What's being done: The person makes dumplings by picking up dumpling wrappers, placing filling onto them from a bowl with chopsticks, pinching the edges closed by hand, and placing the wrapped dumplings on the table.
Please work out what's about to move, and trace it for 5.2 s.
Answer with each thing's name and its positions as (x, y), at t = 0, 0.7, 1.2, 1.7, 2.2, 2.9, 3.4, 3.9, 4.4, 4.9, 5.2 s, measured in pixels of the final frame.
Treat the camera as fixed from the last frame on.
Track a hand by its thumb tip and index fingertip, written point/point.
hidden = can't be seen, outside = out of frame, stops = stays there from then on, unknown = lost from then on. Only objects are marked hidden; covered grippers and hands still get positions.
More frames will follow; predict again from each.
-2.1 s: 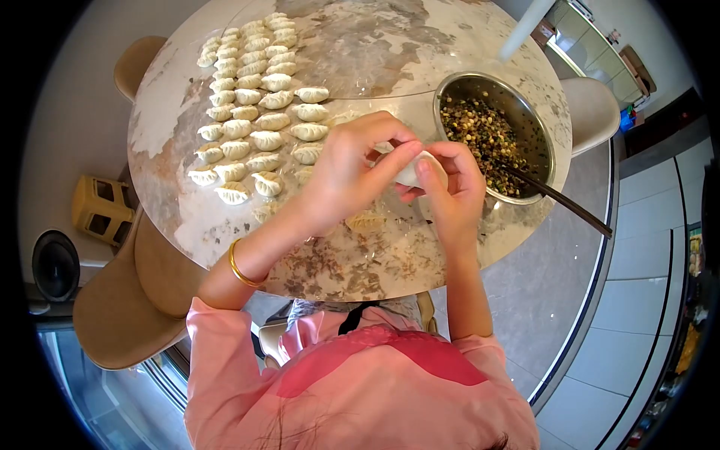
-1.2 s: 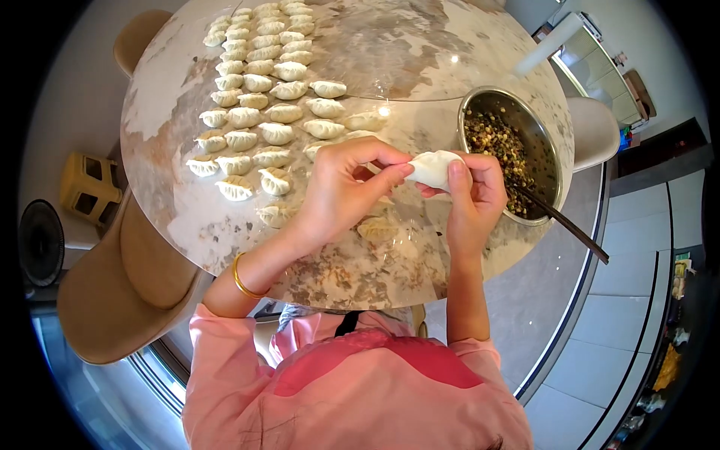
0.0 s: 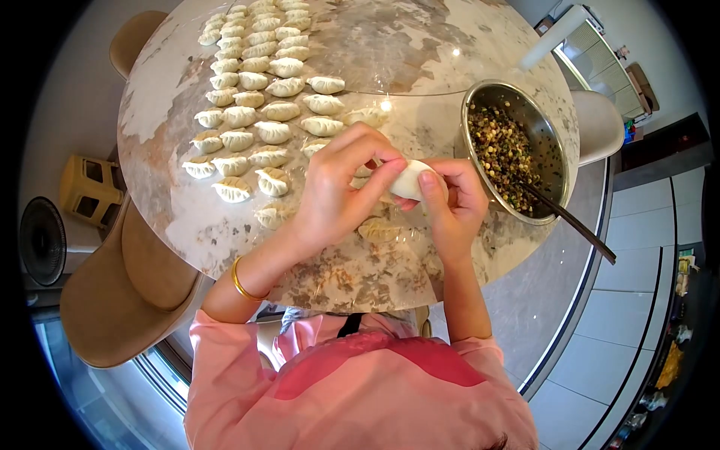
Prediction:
left hand: (398, 168)/(396, 156) (400, 169)/(403, 161) (399, 164)/(403, 157) (393, 157)/(397, 151) (400, 165)/(402, 154) (401, 174)/(407, 163) (402, 169)/(400, 154) (392, 165)/(394, 156) (393, 167)/(383, 133) (391, 164)/(389, 156) (390, 164)/(393, 153)
right hand: (424, 174)/(422, 169) (428, 173)/(432, 168) (427, 178)/(434, 169) (434, 182)/(433, 176) (429, 171)/(435, 163) (418, 174)/(425, 163) (412, 174)/(420, 164) (407, 177)/(414, 166) (408, 172)/(412, 157) (414, 160)/(417, 153) (407, 170)/(411, 159)

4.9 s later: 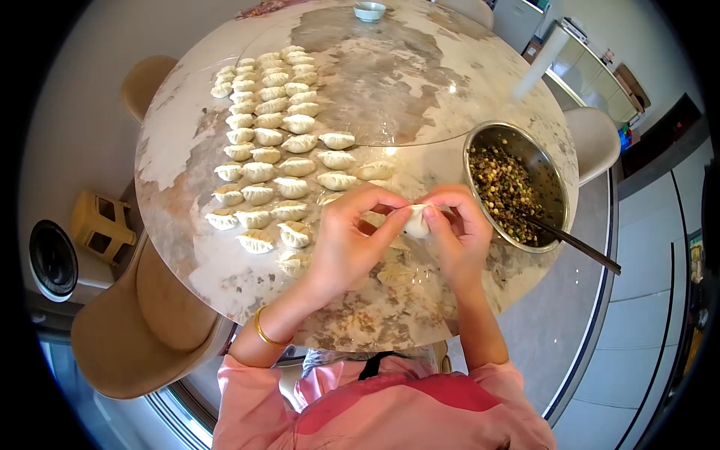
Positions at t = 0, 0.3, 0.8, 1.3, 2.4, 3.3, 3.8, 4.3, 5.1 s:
left hand: (404, 215)/(402, 207) (403, 215)/(406, 206) (402, 217)/(394, 172) (400, 214)/(394, 180) (406, 213)/(397, 178) (401, 216)/(381, 171) (408, 210)/(407, 200) (412, 217)/(412, 205) (409, 215)/(408, 208)
right hand: (424, 210)/(426, 203) (419, 220)/(422, 209) (418, 217)/(420, 206) (418, 217)/(424, 212) (424, 214)/(425, 203) (417, 212)/(419, 206) (427, 221)/(433, 210) (427, 214)/(431, 209) (424, 225)/(429, 218)

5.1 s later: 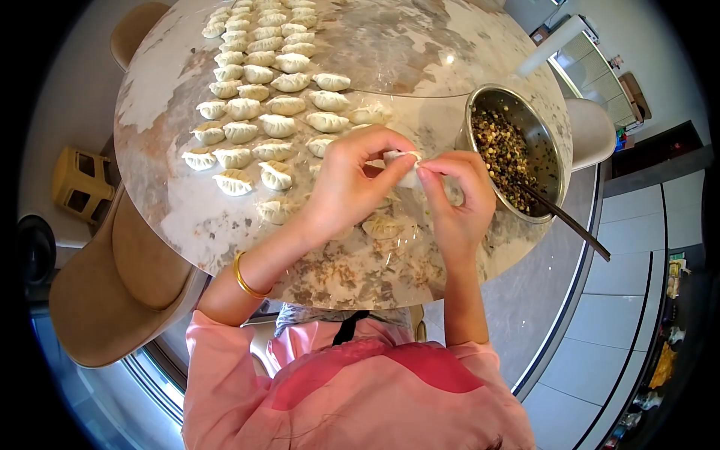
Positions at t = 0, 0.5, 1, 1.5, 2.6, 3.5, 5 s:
left hand: (408, 159)/(407, 152) (416, 165)/(416, 161) (413, 168)/(414, 161) (410, 166)/(407, 160) (412, 167)/(410, 165) (413, 193)/(422, 120) (409, 204)/(427, 163)
right hand: (423, 171)/(430, 165) (428, 165)/(433, 158) (423, 170)/(431, 161) (424, 176)/(431, 170) (424, 172)/(429, 167) (425, 172)/(431, 163) (401, 180)/(415, 160)

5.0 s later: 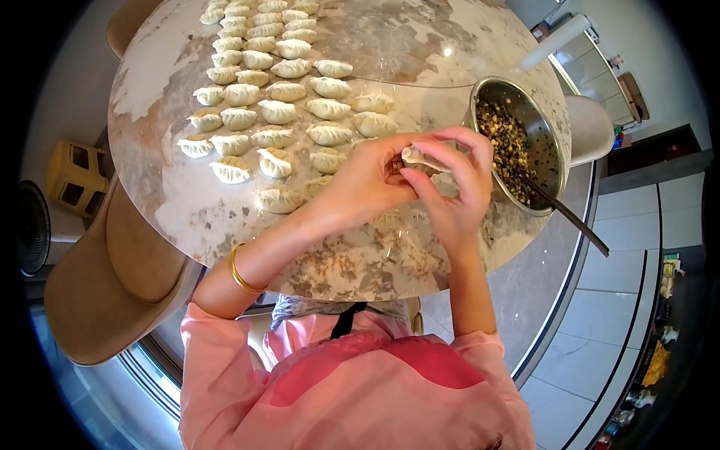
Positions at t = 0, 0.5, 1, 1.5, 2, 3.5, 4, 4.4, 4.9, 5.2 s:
pleated white dumpling: (423, 160) (424, 159) (421, 157) (401, 128) (373, 74) (373, 85) stops
left hand: (414, 194)/(432, 152) (421, 197)/(437, 147) (425, 191)/(437, 142) (423, 149)/(426, 107) (388, 68)/(381, 58) (295, 51)/(298, 35) (293, 64)/(295, 50) (302, 66)/(303, 52) (288, 74)/(288, 58) (282, 78)/(284, 61)
right hand: (407, 169)/(423, 148) (418, 161)/(432, 149) (428, 173)/(441, 158) (452, 190)/(472, 168) (450, 200)/(460, 188) (565, 138)/(565, 134) (537, 140)/(534, 125) (527, 125)/(525, 118) stops

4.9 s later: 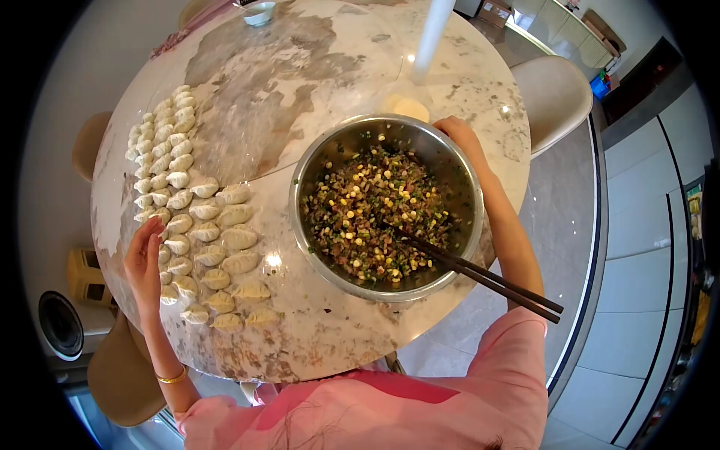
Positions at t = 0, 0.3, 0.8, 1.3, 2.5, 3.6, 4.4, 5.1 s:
round dumpling wrapper: hidden hidden hidden (550, 132) (251, 281) (244, 271) stops
pair of dark chopsticks: (477, 273) (477, 273) (477, 273) (477, 273) (468, 280) (512, 234) (459, 248) (488, 249)
left hand: (153, 237)/(152, 219) (151, 241)/(151, 222) (153, 239)/(154, 221) (194, 233)/(212, 213) (218, 259)/(261, 249) (205, 244)/(253, 233) stops
right hand: (435, 140)/(433, 134) (438, 136)/(434, 132) (451, 130)/(451, 126) (581, 89)/(573, 74) (516, 284)/(503, 263) (593, 208)/(560, 222) (521, 233)/(502, 241) (547, 235)/(522, 245)

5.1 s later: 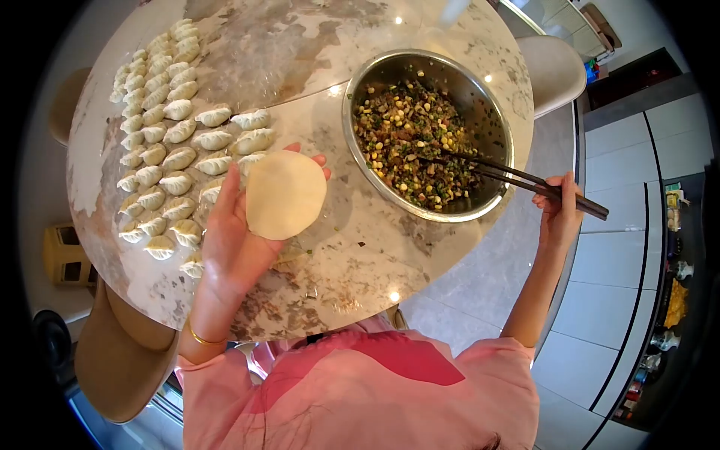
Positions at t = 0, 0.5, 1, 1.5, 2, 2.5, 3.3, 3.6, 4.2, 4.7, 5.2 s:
round dumpling wrapper: (286, 195) (292, 191) (394, 142) (374, 178) (349, 181) (337, 191) stops
pair of dark chopsticks: (523, 181) (530, 178) (554, 145) (536, 169) (521, 152) (509, 158) (479, 190) (473, 189) (539, 172) (505, 163) (489, 180)
portion of meat and vegetable filling: hidden hidden (471, 80) (373, 172) (343, 179) (335, 186) (332, 194) (333, 193) stops
left hand: (235, 162)/(295, 149) (246, 159)/(305, 144) (332, 102)/(404, 101) (309, 148)/(381, 134) (286, 152)/(356, 133) (275, 172)/(335, 136) (278, 175)/(329, 141) (279, 174)/(329, 139) (284, 175)/(333, 143) (288, 173)/(337, 144) (288, 168)/(337, 143)
right hand: (571, 174)/(549, 181) (579, 184)/(560, 187) (639, 189)/(620, 187) (647, 128)/(613, 145) (665, 141)/(635, 153) (640, 176)/(601, 173) (593, 182)/(564, 194) (590, 178)/(560, 189) (606, 174)/(579, 175) (564, 166)/(544, 170) (583, 178)/(556, 184)

